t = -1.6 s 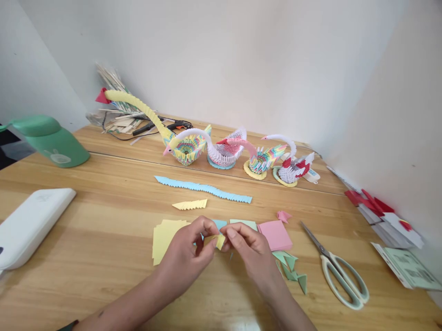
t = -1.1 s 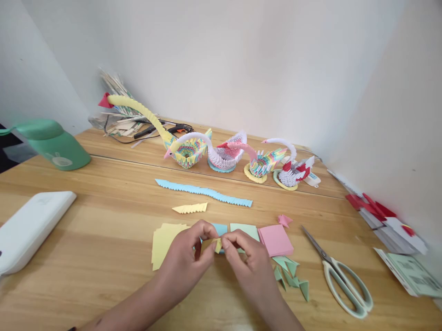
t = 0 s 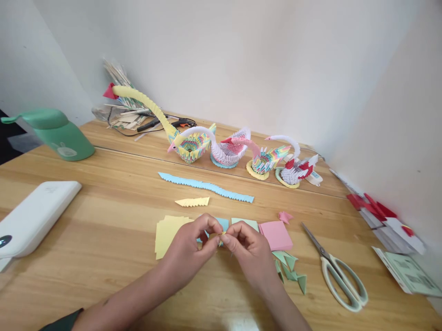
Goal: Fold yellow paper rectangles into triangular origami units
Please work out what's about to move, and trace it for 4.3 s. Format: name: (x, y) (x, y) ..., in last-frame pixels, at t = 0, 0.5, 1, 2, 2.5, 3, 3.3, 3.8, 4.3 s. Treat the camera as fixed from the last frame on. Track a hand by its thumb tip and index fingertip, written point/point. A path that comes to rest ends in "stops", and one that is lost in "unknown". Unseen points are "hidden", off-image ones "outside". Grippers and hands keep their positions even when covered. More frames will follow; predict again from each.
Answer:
folded yellow paper triangle: (222, 235) (221, 234) (218, 235) (217, 233) (217, 233) (219, 239) (222, 249) (218, 236) (221, 235)
left hand: (217, 236)/(219, 237) (219, 232)/(218, 231) (214, 237)/(223, 239) (211, 234)/(223, 225) (211, 234)/(224, 226) (221, 234)/(221, 220) (226, 245)/(228, 227) (215, 237)/(226, 221) (216, 238)/(234, 225)
right hand: (223, 233)/(227, 242) (224, 232)/(223, 238) (222, 232)/(220, 241) (225, 236)/(221, 233) (226, 233)/(225, 244) (233, 238)/(225, 233) (228, 242)/(222, 250) (226, 235)/(223, 241) (226, 232)/(225, 225)

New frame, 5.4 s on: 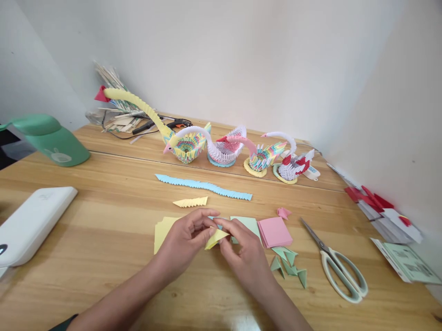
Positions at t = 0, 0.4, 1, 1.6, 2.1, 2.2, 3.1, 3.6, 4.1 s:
folded yellow paper triangle: (216, 238) (228, 226) (219, 233) (219, 235) (219, 236) (218, 238) (220, 234) (220, 233) (221, 231)
left hand: (218, 226)/(218, 213) (224, 235)/(228, 232) (215, 231)/(211, 241) (216, 223)/(215, 236) (217, 226)/(220, 229) (216, 227)/(218, 231) (216, 225)/(218, 232) (217, 229)/(214, 239) (218, 231)/(216, 240)
right hand: (225, 237)/(212, 220) (232, 227)/(225, 214) (224, 226)/(225, 227) (223, 227)/(219, 230) stops

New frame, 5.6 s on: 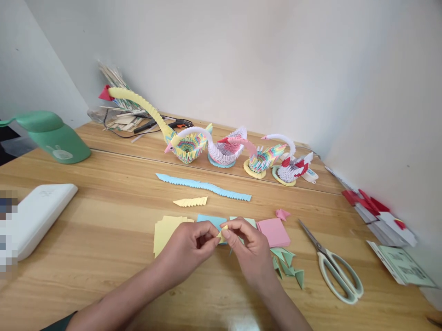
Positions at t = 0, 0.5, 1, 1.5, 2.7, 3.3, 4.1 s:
left hand: (218, 237)/(216, 247) (218, 225)/(216, 239) (217, 225)/(217, 232) (218, 222)/(217, 231) (220, 233)/(211, 248) (220, 235)/(213, 249) (217, 221)/(220, 236)
right hand: (224, 230)/(220, 231) (226, 228)/(220, 230) (223, 231)/(213, 234) (225, 231)/(219, 236) (228, 228)/(226, 233) (227, 226)/(228, 235) (230, 237)/(217, 225)

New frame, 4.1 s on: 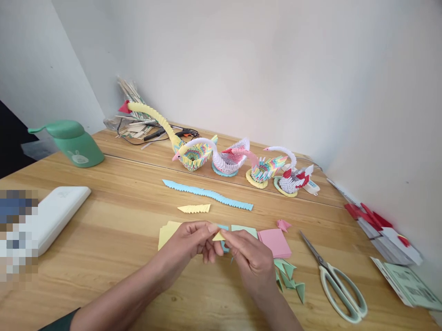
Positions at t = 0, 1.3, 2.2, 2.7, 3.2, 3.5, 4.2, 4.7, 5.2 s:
folded yellow paper triangle: (218, 236) (224, 239) (223, 238) (223, 240) (223, 237) (230, 237) (227, 235) (224, 239) (220, 243)
short yellow origami chain: (195, 209) (195, 209) (195, 209) (195, 209) (195, 209) (199, 208) (204, 229) (204, 234) (209, 241)
left hand: (220, 227)/(222, 242) (221, 235)/(224, 235) (222, 234)/(219, 238) (223, 233)/(223, 237) (222, 229)/(229, 234) (207, 211)/(209, 209) (210, 228)/(212, 236) (210, 234)/(216, 243) (214, 244)/(217, 251)
right hand: (232, 244)/(220, 231) (234, 241)/(227, 241) (233, 240)/(227, 243) (232, 241)/(228, 247) (233, 239)/(227, 244) (242, 242)/(236, 247) (241, 237)/(236, 242) (238, 242)/(231, 246) (236, 246)/(222, 247)

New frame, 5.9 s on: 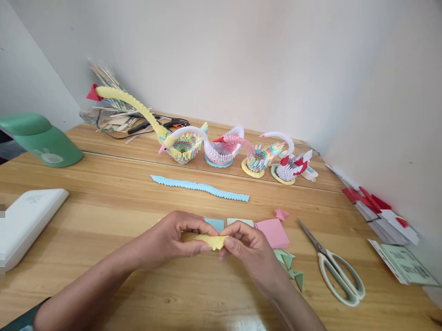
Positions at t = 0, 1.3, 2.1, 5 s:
folded yellow paper triangle: (220, 242) (208, 259) (208, 269) (203, 263)
short yellow origami chain: (207, 241) (191, 265) (191, 267) (188, 259)
white-handled scissors: (330, 263) outside (280, 325) (270, 305)
left hand: (212, 247)/(219, 246) (201, 279)/(217, 260) (201, 287)/(215, 270) (196, 277)/(208, 266)
right hand: (222, 236)/(219, 238) outside/(278, 297) outside/(271, 305) (295, 324)/(265, 312)

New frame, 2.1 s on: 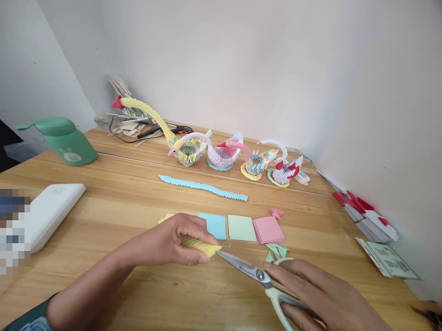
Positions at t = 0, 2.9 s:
white-handled scissors: (274, 285) (266, 274)
right hand: (296, 292)/(267, 278) (286, 284)/(262, 282)

